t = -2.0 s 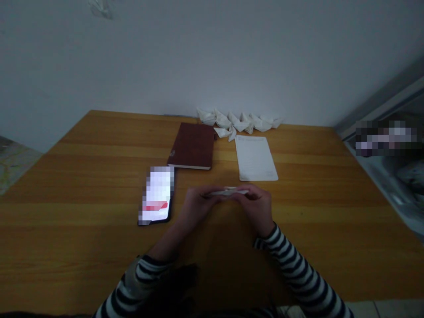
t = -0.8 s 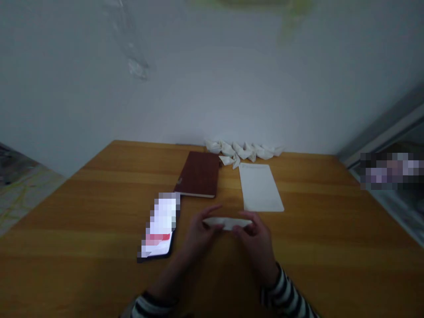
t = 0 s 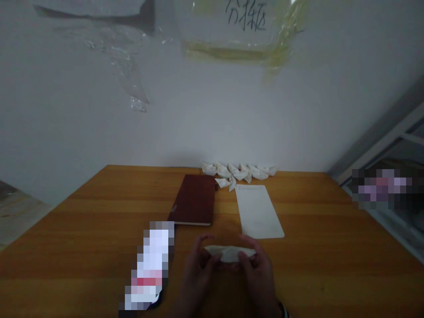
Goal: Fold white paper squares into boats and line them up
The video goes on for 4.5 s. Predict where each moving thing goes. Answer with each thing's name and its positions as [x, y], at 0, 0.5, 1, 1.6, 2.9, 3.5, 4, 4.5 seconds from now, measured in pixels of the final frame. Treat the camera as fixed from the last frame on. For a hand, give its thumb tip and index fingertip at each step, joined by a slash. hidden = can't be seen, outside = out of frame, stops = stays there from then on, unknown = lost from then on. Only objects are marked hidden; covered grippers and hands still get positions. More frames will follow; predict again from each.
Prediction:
white paper boat: [229, 254] [227, 238] [220, 240] [221, 241] [228, 251] [236, 260] [237, 265] [233, 271]
left hand: [219, 251]/[212, 239] [220, 245]/[217, 234] [218, 241]/[220, 228] [216, 243]/[216, 223] [227, 263]/[229, 236] [227, 258]/[235, 245] [230, 268]/[236, 243] [224, 271]/[233, 247]
right hand: [234, 252]/[237, 238] [232, 254]/[223, 249] [231, 257]/[223, 253] [228, 258]/[222, 253] [237, 256]/[226, 252] [235, 264]/[230, 253] [230, 273]/[228, 257] [224, 279]/[226, 262]

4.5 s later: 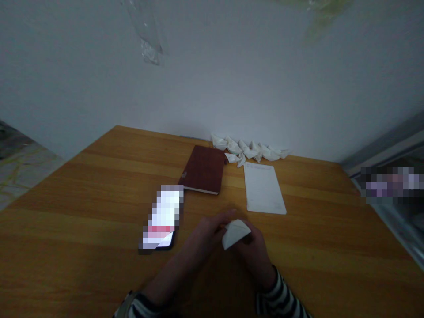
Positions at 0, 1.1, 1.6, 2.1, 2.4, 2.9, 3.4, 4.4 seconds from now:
white paper boat: [235, 233] [237, 219] [238, 212] [240, 235] [240, 237] [235, 232] [242, 223] [228, 197]
left hand: [227, 232]/[237, 214] [227, 220]/[231, 219] [232, 227]/[235, 218] [227, 239]/[240, 236] [231, 242]/[240, 233] [226, 238]/[234, 228] [234, 232]/[238, 213] [224, 199]/[228, 208]
right hand: [227, 238]/[229, 225] [235, 222]/[234, 221] [245, 217]/[247, 215] [241, 238]/[237, 230] [240, 232]/[238, 232] [242, 225]/[240, 227] [254, 217]/[250, 216] [243, 201]/[239, 198]

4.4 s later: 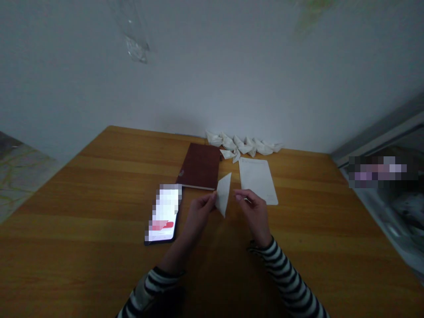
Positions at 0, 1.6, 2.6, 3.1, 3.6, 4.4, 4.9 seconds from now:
white paper boat: [223, 193] [218, 141] [209, 135] [208, 137] [215, 139] stops
left hand: [220, 195]/[224, 202] [217, 143]/[212, 138] [207, 141]/[207, 137] [207, 139]/[208, 135] [210, 153]/[211, 145] [235, 199]/[236, 191] [228, 211]/[229, 204]
right hand: [237, 196]/[234, 193] [219, 140]/[217, 141] [213, 135]/[213, 137] [213, 141]/[212, 141] [231, 154]/[230, 151] [243, 201]/[248, 186] [240, 199]/[247, 185]

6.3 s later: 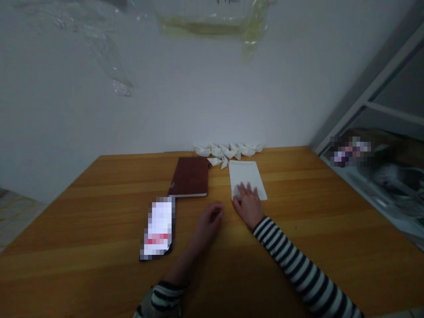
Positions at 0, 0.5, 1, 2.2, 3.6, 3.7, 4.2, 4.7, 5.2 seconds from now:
white paper sheet: [246, 179] [236, 184] [219, 216] [228, 202] [230, 206] [230, 206] [231, 206] [230, 207] [224, 212]
left hand: [222, 213]/[224, 208] [210, 198]/[212, 192] [209, 205]/[213, 205] [218, 206]/[209, 190] [209, 205]/[217, 211] [209, 206]/[214, 206] [212, 206]/[217, 206] [210, 204]/[217, 208] [202, 200]/[208, 214]
right hand: [235, 197]/[237, 187] [234, 208]/[227, 204] [244, 210]/[239, 197] [239, 208]/[235, 207] [243, 210]/[240, 211] [244, 210]/[241, 211] [244, 210]/[241, 211] [242, 216]/[242, 219] [237, 219]/[241, 224]

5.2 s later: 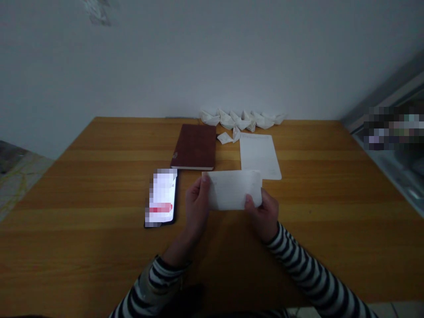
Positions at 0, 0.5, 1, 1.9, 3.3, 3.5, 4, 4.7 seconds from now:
white paper sheet: [233, 190] [236, 189] [235, 190] [236, 199] [233, 204] [233, 205] [229, 212] [230, 211]
left hand: [208, 175]/[213, 190] [214, 178]/[218, 194] [214, 178]/[216, 179] [227, 189]/[226, 184] [228, 188]/[229, 185] [229, 190]/[229, 187] [230, 196]/[234, 192] [229, 191]/[230, 186]
right hand: [245, 197]/[249, 204] [260, 181]/[263, 194] [254, 183]/[258, 190] [252, 182]/[244, 183] [246, 186]/[235, 183] [245, 188]/[234, 184] [238, 193]/[228, 193] [241, 191]/[235, 200]

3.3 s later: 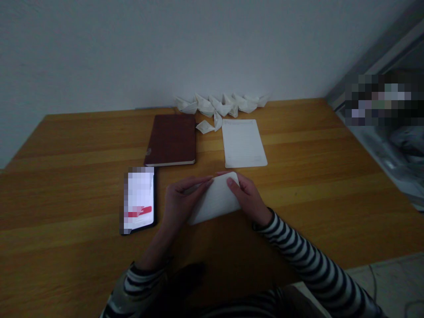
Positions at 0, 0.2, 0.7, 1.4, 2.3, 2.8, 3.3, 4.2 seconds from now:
white paper sheet: [217, 199] [216, 199] [213, 207] stops
left hand: [210, 182]/[211, 179] [211, 184]/[212, 180] [213, 190]/[217, 185] [211, 185]/[213, 179] [211, 181]/[212, 178] [213, 184]/[213, 178] stops
right hand: [228, 179]/[217, 176] [227, 180]/[217, 176] [220, 187]/[211, 187] [224, 184]/[220, 193] [225, 181]/[225, 185] [225, 183]/[225, 189] [223, 185]/[224, 189] [225, 183]/[228, 184]

